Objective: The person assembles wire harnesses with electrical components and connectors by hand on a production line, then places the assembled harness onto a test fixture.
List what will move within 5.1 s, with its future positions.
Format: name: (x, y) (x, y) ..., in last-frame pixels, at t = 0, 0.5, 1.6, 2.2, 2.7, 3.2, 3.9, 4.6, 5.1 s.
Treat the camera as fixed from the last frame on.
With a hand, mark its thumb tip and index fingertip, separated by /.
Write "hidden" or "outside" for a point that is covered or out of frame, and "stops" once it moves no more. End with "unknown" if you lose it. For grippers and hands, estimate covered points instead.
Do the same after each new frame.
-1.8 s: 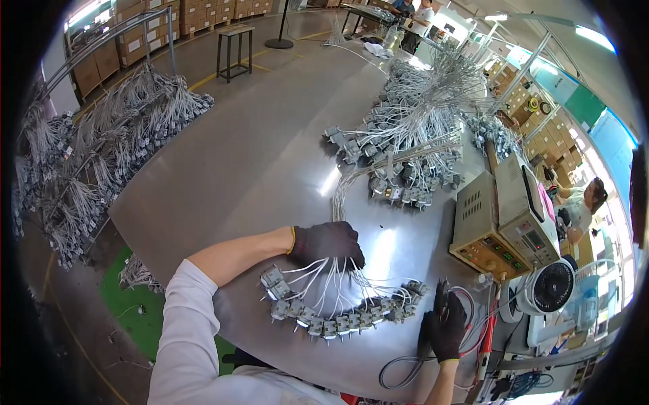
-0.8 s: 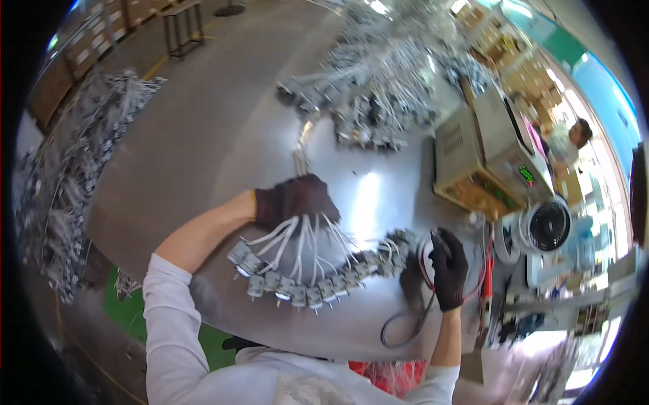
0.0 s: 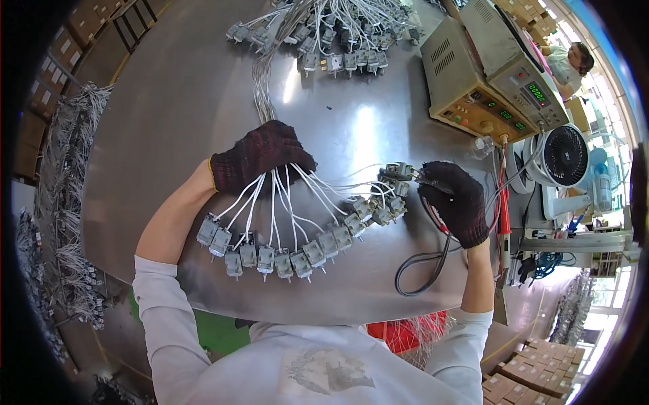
bundle of white wires with grey connectors: (292, 205) (289, 204) (287, 204) (287, 200) (286, 199) (289, 199) (292, 196) (294, 194) (298, 190)
black test probe with cable: (434, 183) (432, 184) (424, 201) (421, 224) (411, 215) (409, 228) (402, 217) (383, 202) (385, 199)
left hand: (292, 172)/(309, 168) (292, 171)/(307, 168) (293, 168)/(304, 164) (294, 167)/(306, 164) (291, 163)/(307, 160) (296, 157)/(314, 158) (293, 160)/(308, 155) (292, 157)/(314, 150) (286, 162)/(314, 146)
right hand: (428, 188)/(430, 170) (427, 192)/(428, 174) (420, 208)/(418, 190) (416, 227)/(417, 211) (413, 222)/(410, 206) (407, 231)/(406, 214) (402, 229)/(399, 214) (384, 210)/(380, 195) (390, 213)/(385, 196)

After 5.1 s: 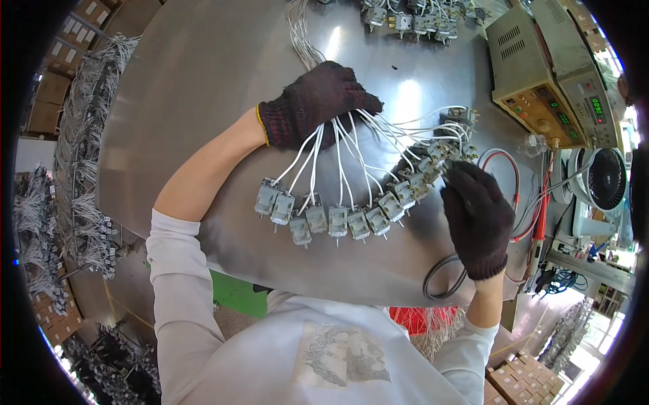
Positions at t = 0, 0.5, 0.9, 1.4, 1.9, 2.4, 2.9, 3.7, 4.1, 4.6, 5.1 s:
bundle of white wires with grey connectors: (354, 152) (357, 151) (366, 146) (367, 144) (366, 141) (370, 140) (372, 138) (375, 137) (378, 131) (377, 120) (383, 116)
black test probe with cable: (451, 178) (443, 185) (457, 193) (448, 182) (437, 188) (442, 186) (430, 196) (418, 213) (428, 223) (426, 196) (421, 194)
left hand: (344, 119)/(379, 107) (335, 121)/(379, 103) (341, 123)/(378, 98) (336, 127)/(376, 95) (339, 126)/(375, 92) (339, 124)/(373, 91) (341, 125)/(375, 91) (340, 124)/(375, 89) (345, 123)/(373, 85) (345, 109)/(362, 76) (345, 112)/(358, 75)
right hand: (453, 194)/(454, 174) (443, 201)/(441, 181) (456, 197)/(458, 179) (446, 196)/(446, 178) (438, 198)/(439, 179) (442, 199)/(443, 179) (434, 213)/(430, 193) (427, 231)/(418, 212) (422, 234)/(425, 217) (432, 213)/(427, 194) (427, 208)/(420, 189)

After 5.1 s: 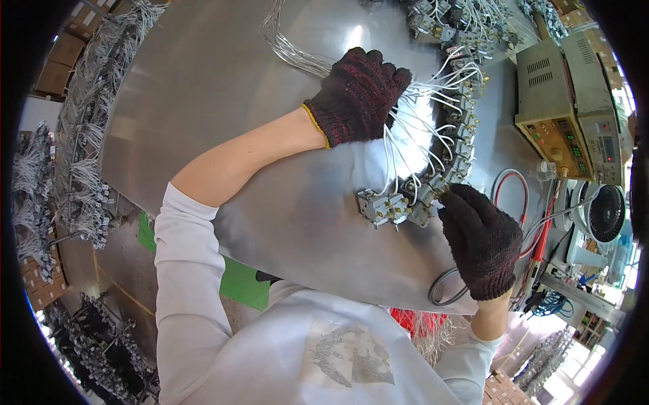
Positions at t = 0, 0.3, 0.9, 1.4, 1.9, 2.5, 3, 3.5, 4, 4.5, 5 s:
bundle of white wires with grey connectors: (416, 122) (413, 120) (412, 119) (416, 118) (426, 136) (404, 101) (408, 103) (406, 106) (429, 108) (425, 118) (447, 166)
black test probe with cable: (448, 202) (447, 201) (437, 210) (434, 222) (433, 216) (451, 227) (439, 215) (435, 233) (432, 233) (506, 198) (509, 202)
left hand: (380, 111)/(398, 77) (379, 111)/(397, 76) (377, 111)/(397, 73) (384, 112)/(399, 72) (368, 150)/(432, 119) (401, 226)/(462, 175) (409, 228)/(464, 175) (409, 230)/(462, 180) (413, 222)/(465, 176) (419, 137)/(429, 67) (448, 122)/(444, 117)
right hand: (451, 216)/(449, 197) (450, 218)/(450, 198) (440, 227)/(438, 208) (433, 242)/(434, 222) (436, 242)/(434, 219) (450, 239)/(452, 218) (442, 234)/(439, 212) (431, 251)/(431, 232) (438, 253)/(435, 236) (509, 199)/(516, 186) (455, 149)/(459, 112)

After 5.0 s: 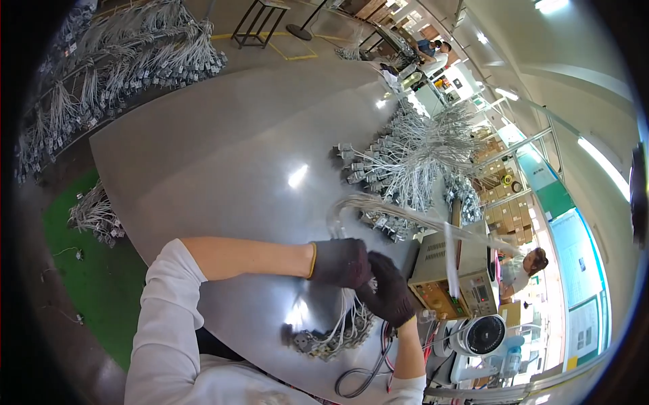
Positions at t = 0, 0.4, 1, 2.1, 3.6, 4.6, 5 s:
bundle of white wires with grey connectors: (350, 294) (330, 276) (400, 189) (410, 168) (428, 173) (317, 154) (317, 154)
large pile of wire harnesses: (416, 162) (416, 162) (416, 162) (416, 153) (425, 156) (413, 148) (413, 148)
left hand: (356, 268)/(354, 265) (363, 209)/(364, 203) (339, 181)/(343, 174) (318, 216)/(325, 209) (322, 214)/(327, 210) (286, 258)/(296, 252) (127, 229)/(130, 214)
right hand: (358, 283)/(364, 263) (336, 274)/(340, 279) (393, 214)/(405, 205) (368, 203)/(369, 213) (369, 195)/(372, 201) (366, 228)/(370, 237) (379, 229)/(384, 236)

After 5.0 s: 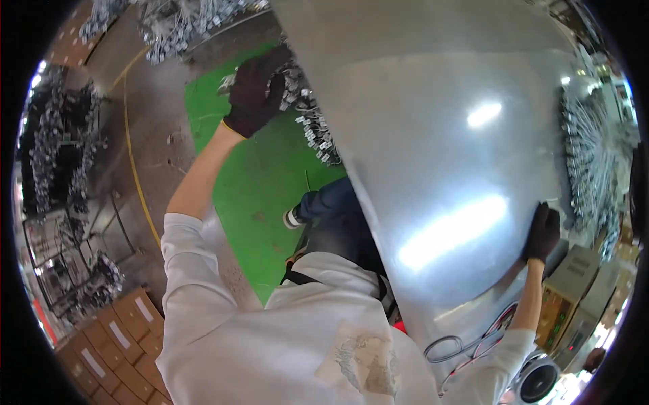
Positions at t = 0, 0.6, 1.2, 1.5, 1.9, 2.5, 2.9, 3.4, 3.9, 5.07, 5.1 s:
bundle of white wires with grey connectors: (320, 134) (320, 134) (321, 117) (312, 133) (280, 153) (241, 145) (208, 199) (142, 139) hidden (604, 289) (598, 275)
left hand: (284, 76)/(291, 61) (343, 135)/(343, 117) (348, 136)/(346, 135) (331, 159)/(329, 155) (279, 146)/(271, 156) (223, 156)/(232, 148) (192, 162)/(202, 165) (92, 123)/(111, 107) unknown
right hand: (543, 204)/(541, 214) (508, 189)/(506, 192) (459, 103)/(466, 108) (455, 91)/(462, 100) (440, 87)/(452, 96) (430, 88)/(442, 92) (431, 124)/(443, 127) (431, 129)/(440, 130) (443, 253)/(604, 94) (540, 184)/(544, 179) (530, 182)/(533, 177)

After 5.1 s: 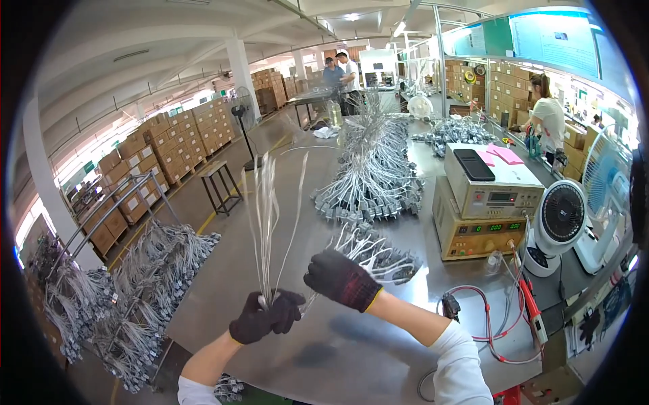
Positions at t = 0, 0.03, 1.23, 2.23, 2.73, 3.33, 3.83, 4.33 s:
bundle of white wires with grey connectors: (324, 271) (325, 273) (352, 263) (339, 264) (343, 268) (345, 270) stops
left hand: (285, 300)/(302, 302) (287, 302)/(302, 304) (307, 248)/(306, 250) (297, 242)/(299, 239) stops
right hand: (317, 285)/(315, 281) (318, 289)/(317, 286) (388, 327)/(381, 300) (375, 341)/(373, 325) (389, 317)/(391, 307) (387, 296)/(391, 265) (371, 327)/(378, 311) (389, 292)/(394, 276)

